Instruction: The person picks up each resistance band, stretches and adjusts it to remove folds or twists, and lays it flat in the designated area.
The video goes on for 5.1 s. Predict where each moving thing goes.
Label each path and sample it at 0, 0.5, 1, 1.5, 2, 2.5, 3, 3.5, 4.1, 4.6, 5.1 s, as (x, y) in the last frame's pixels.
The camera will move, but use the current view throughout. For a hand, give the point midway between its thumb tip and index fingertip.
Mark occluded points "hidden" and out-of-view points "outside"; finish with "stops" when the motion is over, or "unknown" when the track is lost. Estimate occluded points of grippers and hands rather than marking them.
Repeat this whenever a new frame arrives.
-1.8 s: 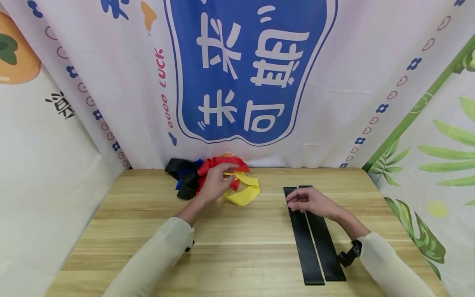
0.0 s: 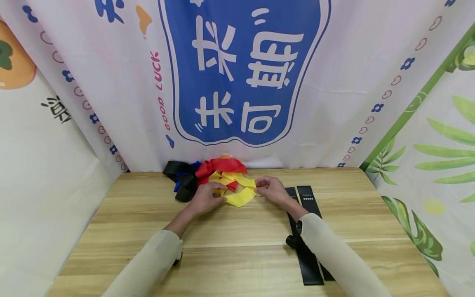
yellow resistance band: (243, 193) (243, 192) (244, 194) (248, 198) (248, 197) (247, 189) (246, 181) (248, 180) (251, 177) (252, 176) (252, 171)
left hand: (220, 195) (219, 195) (222, 198) (228, 210) (228, 209) (227, 206) (230, 207) (227, 203) (232, 200) (233, 200) (233, 197)
right hand: (248, 186) (248, 185) (250, 184) (249, 190) (246, 198) (250, 189) (256, 178) (261, 171) (264, 168) (263, 166) (266, 159)

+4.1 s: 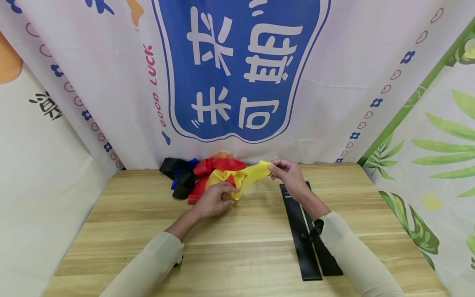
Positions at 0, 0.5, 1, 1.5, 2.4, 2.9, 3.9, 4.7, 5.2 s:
yellow resistance band: (249, 176) (251, 174) (252, 169) (256, 172) (259, 178) (260, 182) (258, 179) (256, 182) (257, 188)
left hand: (230, 197) (231, 198) (231, 194) (239, 191) (236, 196) (233, 203) (222, 203) (217, 203) (222, 213)
right hand: (262, 165) (261, 163) (265, 155) (263, 155) (269, 149) (275, 145) (284, 147) (284, 150) (281, 151)

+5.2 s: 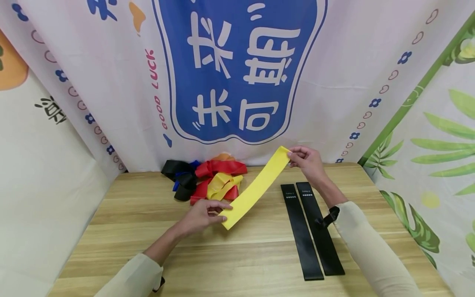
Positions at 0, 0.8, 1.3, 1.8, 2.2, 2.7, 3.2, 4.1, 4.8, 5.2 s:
yellow resistance band: (258, 189) (261, 203) (266, 211) (269, 216) (274, 218) (278, 222) (279, 223) stops
left hand: (223, 213) (235, 233) (246, 243) (259, 251) (269, 254) (276, 259) (279, 260) (283, 265) (273, 262) (259, 248)
right hand: (281, 152) (275, 162) (270, 168) (268, 173) (268, 176) (267, 181) (267, 183) (267, 185) (265, 183) (258, 182)

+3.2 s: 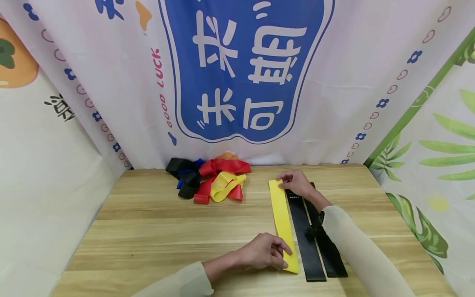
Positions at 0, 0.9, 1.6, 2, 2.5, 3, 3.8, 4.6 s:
left hand: (282, 260) (285, 265) (276, 262) (261, 247) (244, 231) (227, 202) (218, 178) (221, 178)
right hand: (271, 183) (270, 184) (269, 182) (262, 182) (253, 181) (245, 181) (238, 177) (234, 179)

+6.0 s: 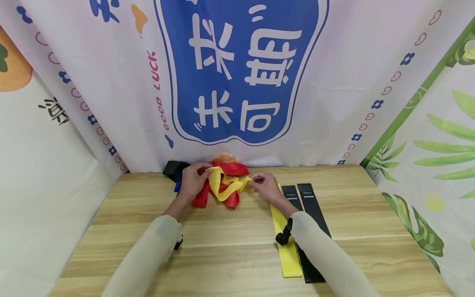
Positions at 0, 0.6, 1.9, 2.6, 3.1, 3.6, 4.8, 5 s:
yellow resistance band: (226, 187) (227, 184) (230, 182) (230, 175) (231, 173) (229, 173) (227, 178) (227, 178)
left hand: (206, 169) (197, 164) (193, 160) (192, 158) (192, 156) (189, 155) (186, 160) (186, 161)
right hand: (242, 182) (250, 182) (254, 179) (256, 175) stops

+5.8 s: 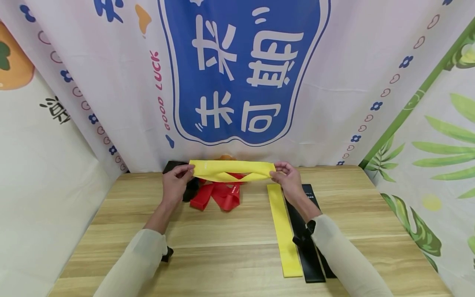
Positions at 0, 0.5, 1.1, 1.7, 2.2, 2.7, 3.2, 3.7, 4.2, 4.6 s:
yellow resistance band: (232, 170) (231, 171) (233, 172) (236, 179) (238, 182) (240, 185) (243, 191) (246, 198) (251, 206) (255, 213)
left hand: (189, 167) (189, 166) (189, 165) (191, 162) (197, 159) (201, 156) (208, 156) (217, 158) (231, 163) (239, 169)
right hand: (265, 168) (264, 174) (266, 175) (269, 187) (265, 199) (264, 207) (263, 217) (258, 229) (259, 239) (260, 246)

